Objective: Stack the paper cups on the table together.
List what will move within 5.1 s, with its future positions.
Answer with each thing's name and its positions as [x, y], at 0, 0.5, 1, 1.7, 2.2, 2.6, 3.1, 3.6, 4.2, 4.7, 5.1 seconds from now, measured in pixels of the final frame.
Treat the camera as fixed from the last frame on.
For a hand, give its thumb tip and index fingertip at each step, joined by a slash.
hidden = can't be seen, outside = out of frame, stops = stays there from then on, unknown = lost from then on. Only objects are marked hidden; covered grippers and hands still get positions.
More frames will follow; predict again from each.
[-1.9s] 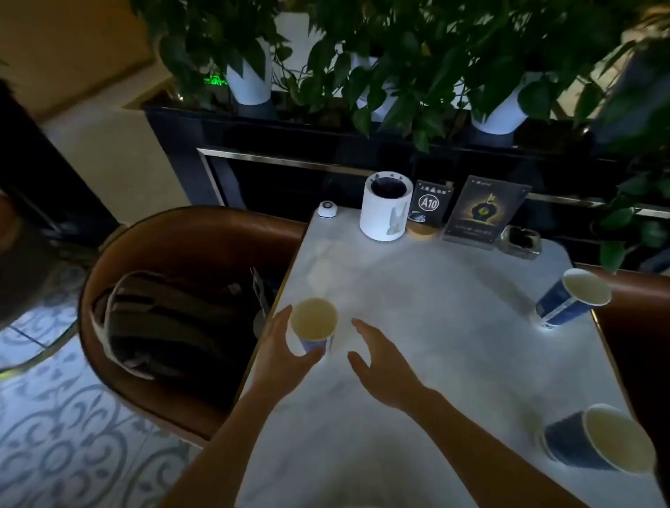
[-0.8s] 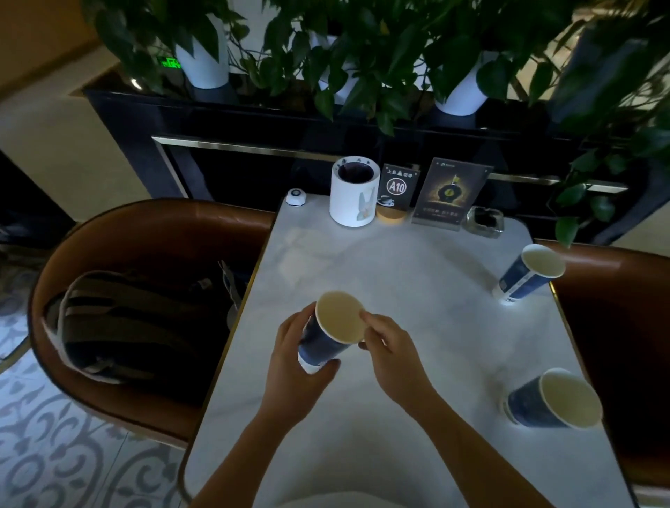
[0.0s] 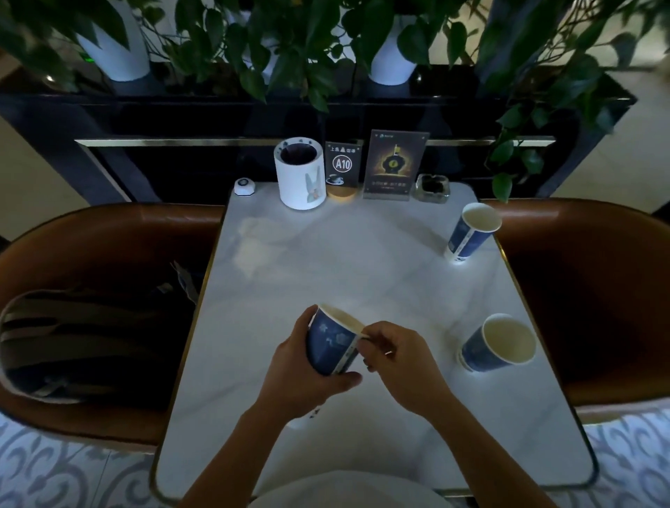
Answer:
blue paper cup: [330, 348] [347, 354] [354, 358] [357, 362] [354, 365] [347, 369] [365, 378] [377, 387] [374, 383] [374, 354] [369, 326]
blue paper cup: [495, 345] [495, 345] [495, 345] [489, 346] [468, 339] [436, 333] [413, 353] [402, 375] [399, 371] [393, 336] [383, 310]
left hand: [362, 383]/[325, 311] [369, 385]/[348, 329] [372, 389]/[355, 336] [372, 394]/[359, 344] [372, 397]/[356, 348] [365, 406]/[350, 353] [378, 418]/[372, 350] [389, 428]/[386, 355] [386, 421]/[380, 349] [389, 389]/[377, 331] [382, 359]/[372, 309]
right hand: [361, 339]/[357, 341] [383, 345]/[375, 348] [489, 344]/[495, 319] [492, 361]/[483, 310] [468, 310]/[493, 309] [463, 303]/[466, 299] [425, 312]/[424, 317] [384, 329]/[393, 354] [382, 340]/[387, 358] [386, 309]/[373, 312] [437, 277]/[440, 266]

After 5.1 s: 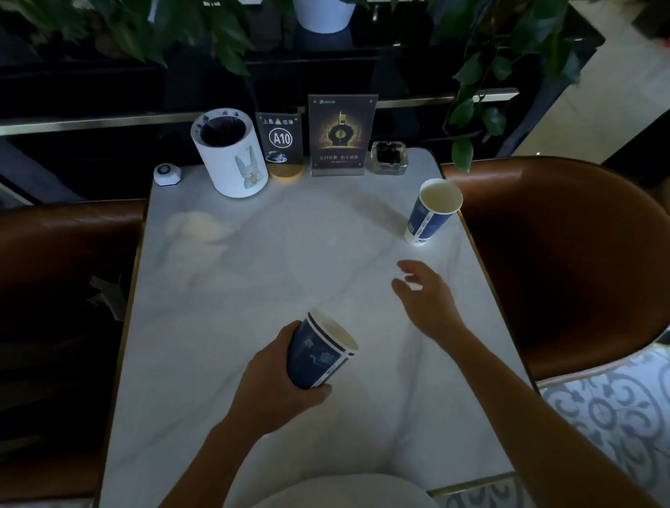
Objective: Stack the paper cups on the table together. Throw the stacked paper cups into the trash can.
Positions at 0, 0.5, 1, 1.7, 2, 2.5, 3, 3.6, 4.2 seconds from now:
blue paper cup: [315, 356] [310, 348] [309, 352] [292, 415] [288, 427] [301, 433] [312, 442] [355, 434] [405, 474]
blue paper cup: [331, 333] [325, 327] [325, 331] [308, 387] [307, 398] [324, 405] [329, 407] [379, 418] [426, 462]
blue paper cup: [432, 212] [432, 212] [417, 225] [380, 295] [358, 362] [346, 400] [338, 408] [404, 404] [461, 444]
left hand: [333, 393]/[318, 334] [326, 380]/[312, 326] [326, 386]/[311, 327] [316, 457]/[291, 384] [315, 471]/[289, 395] [324, 482]/[303, 398] [341, 496]/[320, 404] [365, 470]/[330, 405] outside/[341, 482]
right hand: [393, 279]/[396, 263] [415, 200]/[431, 169] [410, 208]/[423, 181] [394, 270]/[405, 238] [386, 331]/[391, 292] [353, 372]/[348, 333] [311, 431]/[311, 381] [384, 403]/[391, 363] [452, 436]/[440, 417]

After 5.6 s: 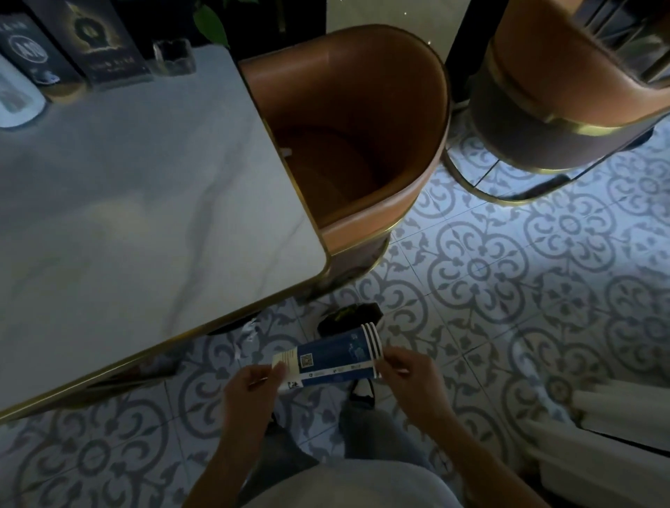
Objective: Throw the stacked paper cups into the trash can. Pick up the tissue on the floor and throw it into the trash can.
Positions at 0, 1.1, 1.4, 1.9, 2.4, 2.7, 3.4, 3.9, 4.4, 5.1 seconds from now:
blue paper cup: [327, 357] [354, 342] [351, 333] [352, 322] [362, 320] [364, 320] [360, 324] [345, 329] stops
blue paper cup: [345, 353] [367, 341] [362, 332] [362, 320] [368, 318] [369, 318] [362, 322] [344, 329] stops
blue paper cup: [371, 347] [385, 340] [377, 329] [373, 317] [371, 317] [371, 317] [363, 321] [342, 330] stops
left hand: [279, 368]/[274, 373] [332, 347]/[333, 336] [332, 337]/[333, 330] [336, 328]/[339, 327] [353, 316]/[354, 321] [360, 318]/[366, 319] [356, 321]/[360, 319] [336, 335]/[340, 332] [289, 369]/[290, 374] [208, 387]/[206, 390]
right hand: [376, 363]/[371, 363] [393, 339]/[390, 335] [382, 326]/[380, 323] [378, 315]/[376, 312] [371, 318]/[369, 315] [370, 321]/[368, 316] [368, 330]/[366, 327] [370, 346]/[368, 339] [339, 363]/[341, 360] [247, 383]/[249, 377]

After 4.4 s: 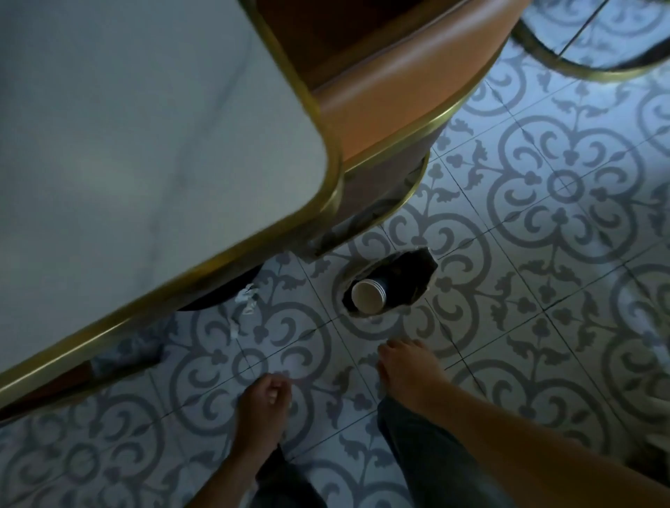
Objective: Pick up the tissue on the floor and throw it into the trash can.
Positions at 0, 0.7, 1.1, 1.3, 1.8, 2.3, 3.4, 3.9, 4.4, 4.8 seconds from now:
small white tissue scrap: [234, 329] [234, 329] [234, 329] [234, 329] [234, 329] [239, 323] [217, 330] [211, 330] [211, 331] [222, 337]
crumpled white tissue: [247, 299] [247, 299] [247, 299] [247, 299] [247, 299] [247, 299] [245, 299] [245, 300] [240, 303] [235, 309]
left hand: [290, 381]/[293, 390] [162, 417]/[157, 425] [190, 355]/[191, 361] [198, 331]/[201, 335] [228, 335]/[228, 326] [240, 338]/[240, 321] [218, 326]/[218, 320] [215, 318]/[216, 316] [202, 311]/[215, 318] [213, 312]/[235, 323]
right hand: [375, 363]/[377, 354] [226, 403]/[230, 392] [242, 328]/[241, 322] [245, 309]/[244, 305] [258, 313]/[245, 309] [260, 315]/[243, 311] [269, 317]/[245, 310] [272, 313]/[245, 311] [270, 315]/[239, 315] [258, 327]/[228, 332]

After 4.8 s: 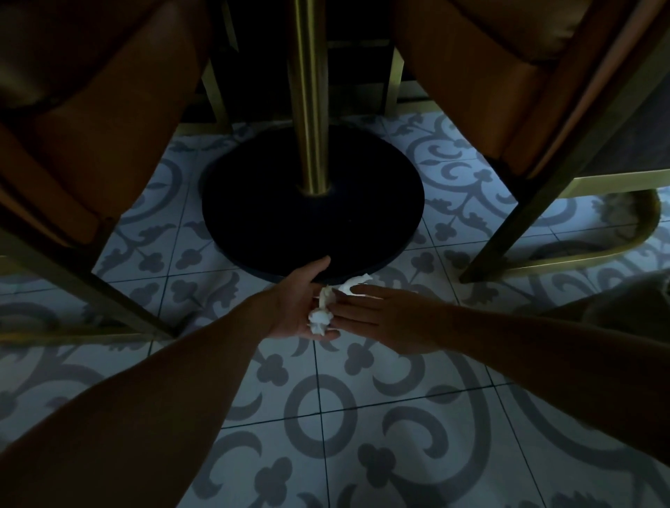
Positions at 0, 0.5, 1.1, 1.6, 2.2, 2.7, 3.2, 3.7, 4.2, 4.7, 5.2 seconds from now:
small white tissue scrap: [319, 317] [310, 316] hidden hidden hidden [339, 290] [457, 238] [631, 217] outside outside hidden
crumpled white tissue: [351, 286] [355, 287] [356, 286] [356, 285] [360, 285] [400, 278] [494, 257] outside outside outside outside
left hand: [333, 260]/[350, 302] [324, 295]/[327, 308] [303, 263]/[300, 296] [290, 267]/[296, 301] [288, 268]/[294, 299] [344, 267]/[354, 273] [462, 240]/[465, 222] [626, 221]/[638, 203] outside outside [636, 264]/[647, 265]
right hand: [379, 330]/[334, 311] [380, 333]/[336, 316] [394, 324]/[356, 299] [366, 324]/[347, 288] [371, 324]/[359, 289] [403, 317]/[395, 285] [492, 277]/[474, 269] outside outside outside outside

